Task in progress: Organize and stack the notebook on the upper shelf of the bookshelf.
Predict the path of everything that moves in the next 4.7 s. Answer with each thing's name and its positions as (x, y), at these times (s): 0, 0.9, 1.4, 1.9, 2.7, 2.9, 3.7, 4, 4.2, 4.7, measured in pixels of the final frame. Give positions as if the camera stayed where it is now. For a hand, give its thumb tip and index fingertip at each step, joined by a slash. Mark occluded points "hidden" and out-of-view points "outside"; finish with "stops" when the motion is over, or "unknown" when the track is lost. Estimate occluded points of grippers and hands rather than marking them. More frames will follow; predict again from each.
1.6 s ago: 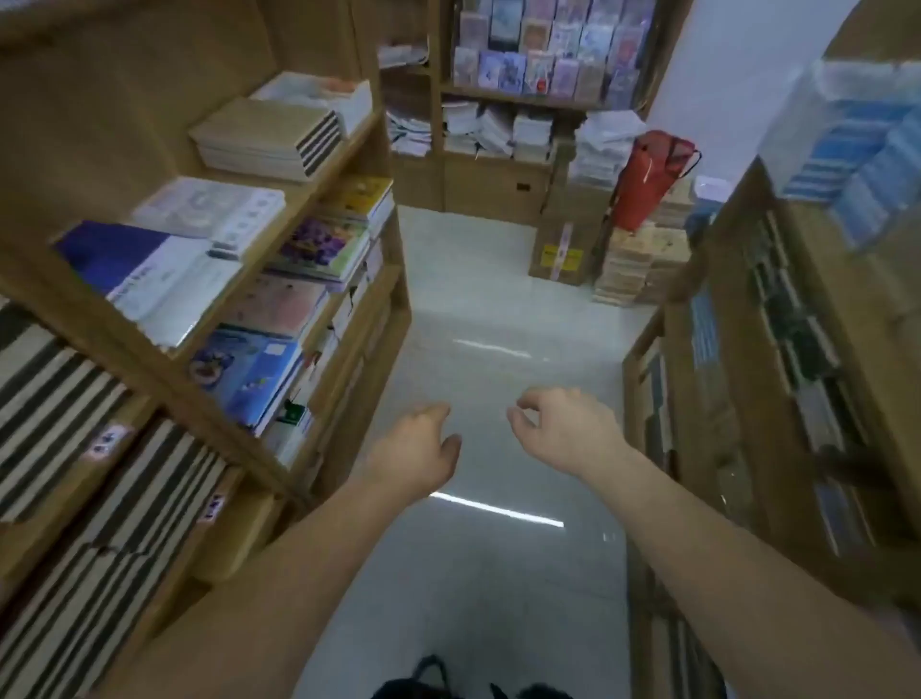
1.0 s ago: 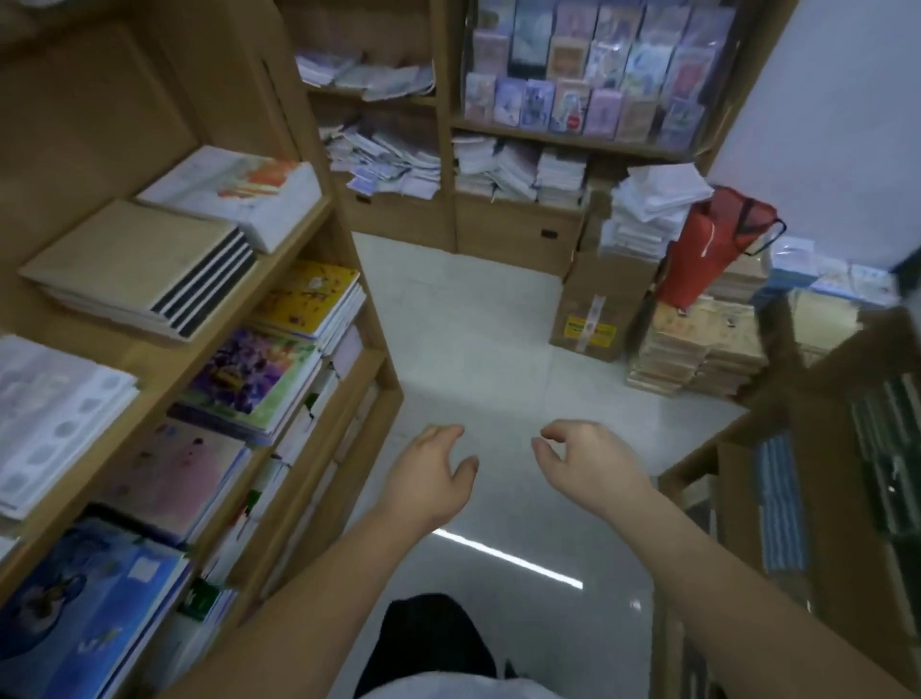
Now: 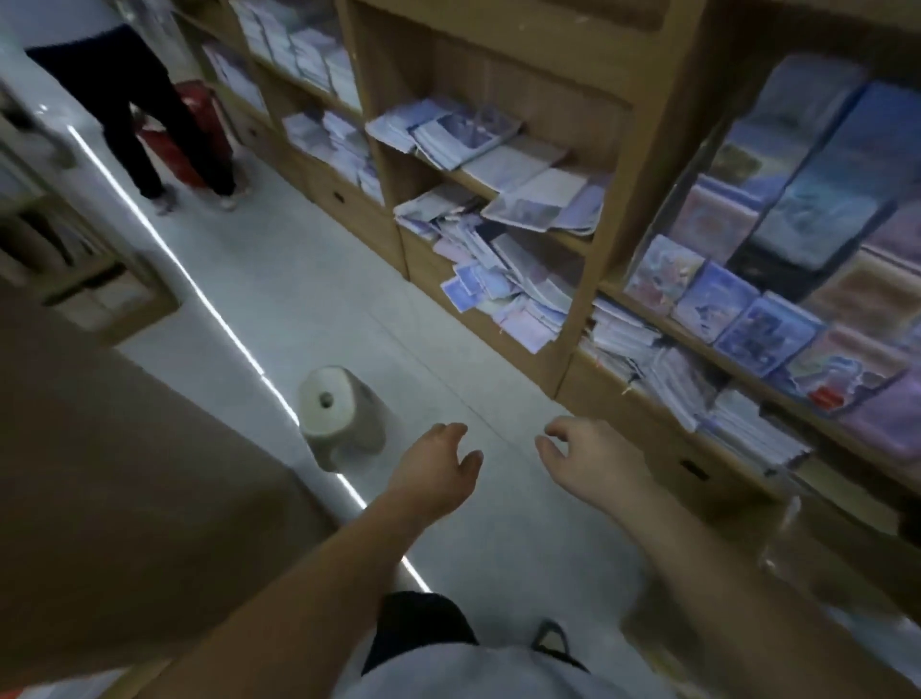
hot-air balloon cover notebooks: (396, 127) (396, 127) (396, 127) (396, 127) (386, 128) (387, 126) (388, 136) (358, 150) (351, 141) (354, 148)
blue Ferris wheel notebook: (424, 115) (424, 115) (424, 115) (424, 115) (424, 115) (424, 119) (424, 125) (426, 137) stops
butterfly cover notebooks: (468, 134) (468, 134) (468, 134) (468, 134) (373, 141) (345, 139) stops
left hand: (478, 448)/(459, 423) (428, 182)/(424, 181) (401, 138)/(401, 138) (406, 207)/(409, 207) (371, 128)/(373, 130) (379, 131)/(375, 131) (386, 144)/(392, 145) (339, 164)/(347, 160) (340, 167)/(345, 160) (343, 165)/(339, 143)
right hand: (537, 435)/(544, 429) (455, 169)/(462, 178) (425, 138)/(428, 149) (417, 206)/(420, 210) (396, 148)/(400, 131) (405, 156)/(405, 129) (394, 136)/(405, 135) (375, 156)/(387, 150) (361, 158)/(372, 156) (375, 171)/(394, 145)

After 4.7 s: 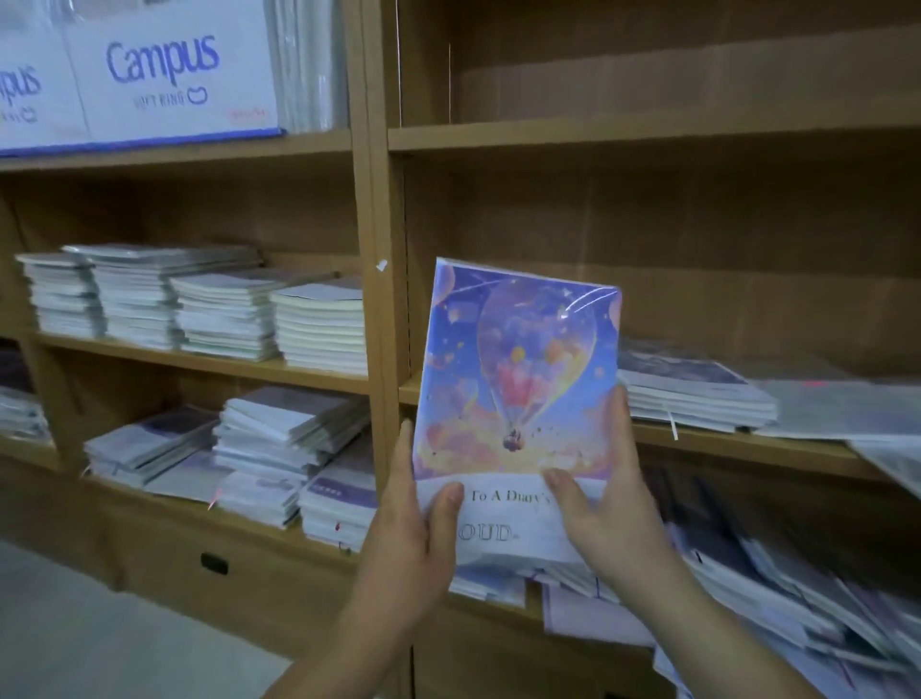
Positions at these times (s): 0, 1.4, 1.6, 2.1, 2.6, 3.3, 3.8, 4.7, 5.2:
hot-air balloon cover notebooks: (518, 411) (479, 363) (491, 359) (501, 353) (514, 349) (514, 349) (514, 349) (508, 411) (483, 398)
blue Ferris wheel notebook: (557, 376) (557, 376) (557, 376) (557, 376) (600, 374) (578, 339) (537, 299) (510, 371) (486, 365)
butterfly cover notebooks: (688, 378) (688, 378) (644, 358) (682, 362) (709, 353) (729, 379) stops
blue-white Ncounter Encourage notebooks: (559, 358) (559, 358) (559, 358) (559, 358) (624, 340) (622, 344) (616, 359) stops
left hand: (458, 478)/(425, 413) (494, 421)/(493, 415) (505, 422)/(502, 400) (564, 377)/(542, 369) (571, 366)/(562, 348) (596, 371)/(590, 365) (492, 336)/(497, 316) (471, 409)/(457, 385) (448, 404)/(436, 379)
right hand: (542, 468)/(614, 383) (516, 421)/(534, 393) (631, 417)/(637, 362) (650, 391)/(652, 369) (633, 363)/(629, 340) (600, 392)/(595, 372) (632, 336)/(620, 345) (545, 419)/(563, 391) (514, 419)/(530, 401)

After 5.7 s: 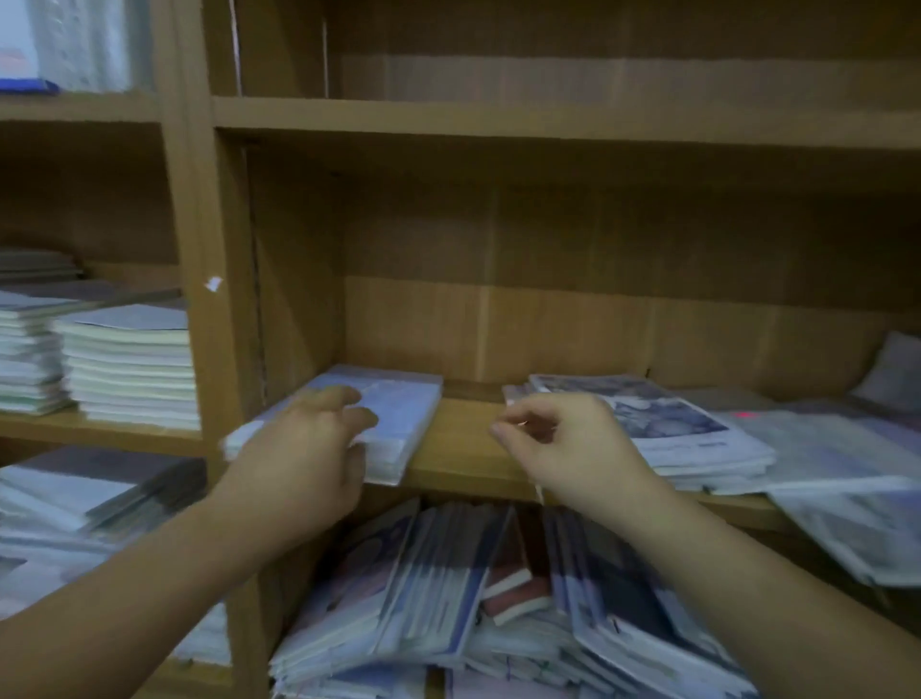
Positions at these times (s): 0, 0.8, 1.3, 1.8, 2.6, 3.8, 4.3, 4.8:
butterfly cover notebooks: (655, 422) (690, 412) (750, 418) (801, 416) stops
mint green Dream Land notebook: hidden (730, 439) (730, 439) (634, 413) (652, 443) stops
blue-white Ncounter Encourage notebooks: (518, 399) (518, 399) (518, 399) (518, 399) (604, 420) (529, 356) (548, 344) (529, 349)
left hand: (358, 447)/(370, 432) (640, 403)/(627, 412) (550, 428)/(552, 428) (617, 415)/(630, 421) (547, 427)/(549, 440) (467, 434)/(441, 407) (480, 392)/(465, 362) (454, 374)/(437, 320)
right hand: (492, 430)/(493, 424) (711, 467)/(715, 429) (703, 504)/(676, 432) (641, 451)/(628, 434) (617, 487)/(600, 433) (561, 401)/(569, 376) (576, 384)/(603, 348) (570, 411)/(591, 353)

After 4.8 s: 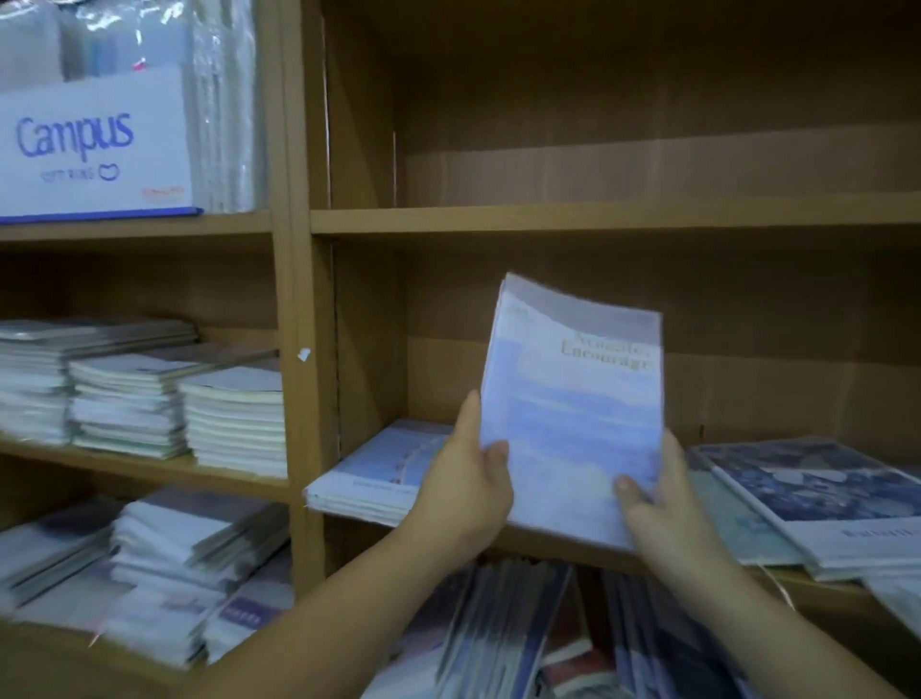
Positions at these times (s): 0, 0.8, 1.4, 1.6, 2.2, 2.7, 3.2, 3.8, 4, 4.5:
butterfly cover notebooks: (827, 497) (827, 497) (827, 497) (827, 497) (827, 497) (827, 497) (827, 497) (820, 500) (812, 498) (767, 497)
mint green Dream Land notebook: (741, 522) (741, 522) (741, 522) (741, 522) (741, 522) (741, 522) (741, 522) (682, 522) (666, 525) (637, 498)
blue-white Ncounter Encourage notebooks: (573, 415) (406, 458) stops
left hand: (504, 437)/(488, 386) (332, 509)/(319, 464) (335, 487)/(324, 460) (341, 487)/(326, 457) outside/(423, 690) outside (739, 610)/(735, 579) (675, 588)/(647, 572) (641, 579)/(603, 560) (579, 481)/(584, 468)
right hand: (618, 474)/(637, 416) (434, 462)/(456, 455) (402, 513)/(455, 456) (416, 493)/(457, 459) (490, 696)/outside outside (852, 595)/(839, 582) (845, 542)/(903, 556) (822, 549)/(868, 518) (705, 537)/(717, 530)

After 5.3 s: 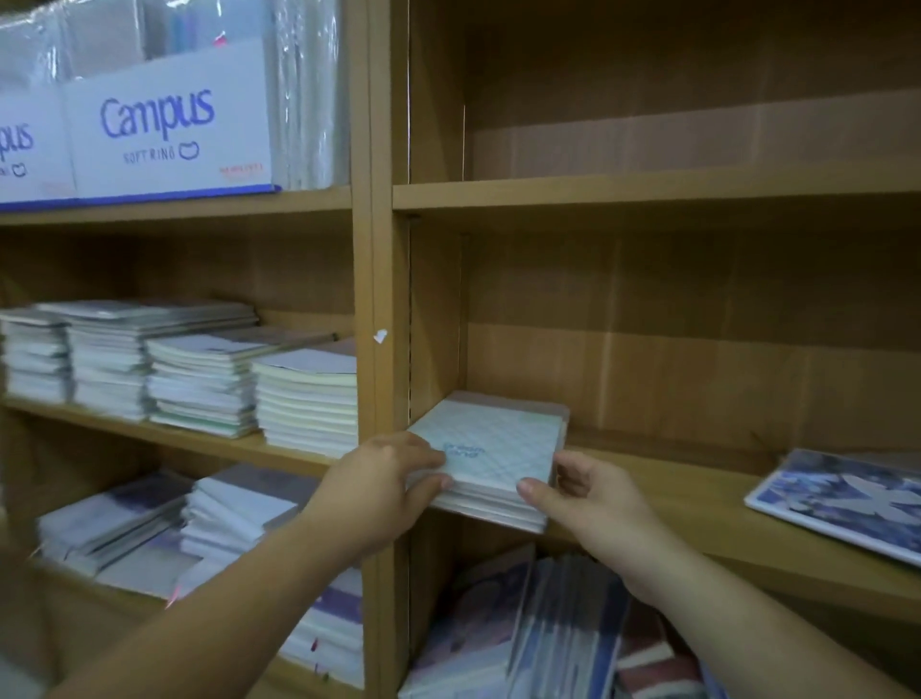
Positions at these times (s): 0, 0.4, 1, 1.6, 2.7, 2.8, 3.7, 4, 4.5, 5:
butterfly cover notebooks: (856, 504) (856, 504) (856, 504) (858, 510) (692, 480) (682, 477) (719, 490) stops
mint green Dream Land notebook: (489, 444) (490, 434) (492, 430) (476, 429) stops
left hand: (447, 474)/(447, 450) (454, 461)/(450, 439) (468, 459)/(452, 446) outside (724, 551)/(727, 531) (822, 566)/(837, 521) outside outside outside (750, 627)/(745, 541)
right hand: (512, 485)/(534, 452) (514, 492)/(531, 453) (522, 478)/(533, 449) outside outside/(916, 563) outside outside outside outside outside

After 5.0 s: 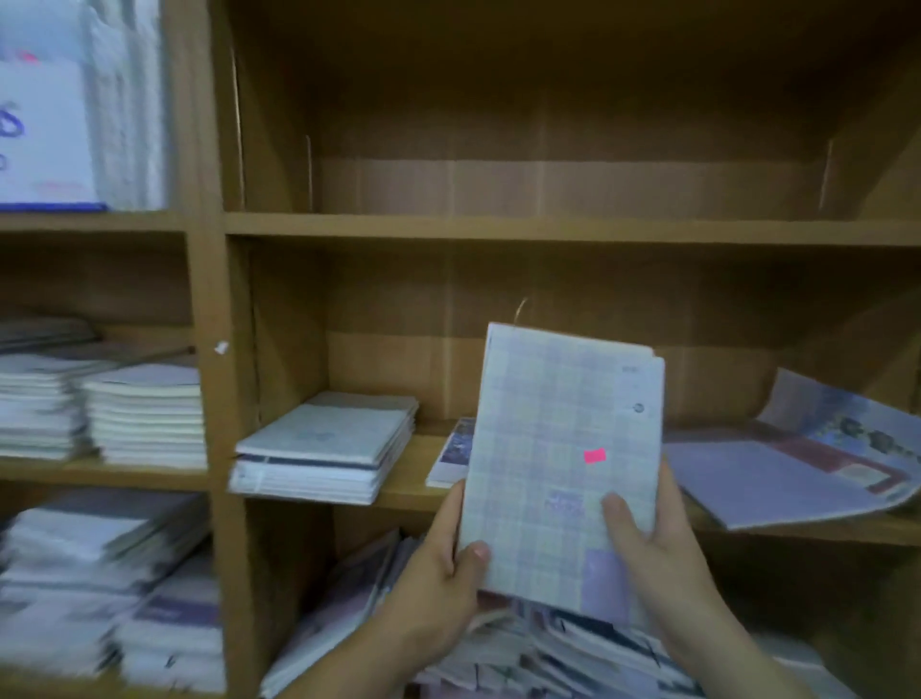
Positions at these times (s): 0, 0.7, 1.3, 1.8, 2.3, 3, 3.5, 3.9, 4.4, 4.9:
mint green Dream Land notebook: (331, 429) (331, 429) (331, 429) (331, 429) (350, 479) (435, 444) (500, 417) hidden hidden hidden
plaid notebook bunch with pink sticker: (564, 473) (348, 410) (315, 427) (325, 422) (323, 427) (363, 464) (370, 501) (328, 440) (324, 428) (320, 422)
left hand: (483, 535)/(486, 479) (264, 404)/(271, 399) (257, 449)/(249, 422) (243, 459)/(233, 425) (238, 419)/(241, 440) (300, 517)/(301, 485) (308, 540)/(302, 510) (256, 421)/(245, 450) (259, 462)/(248, 425) (264, 448)/(254, 428)
right hand: (604, 491)/(626, 439) (364, 414)/(376, 398) (299, 468)/(360, 413) (324, 451)/(371, 410) (310, 462)/(374, 412) (398, 517)/(423, 472) (392, 547)/(412, 515) (358, 427)/(360, 425) (365, 417)/(379, 430) (334, 449)/(355, 416)

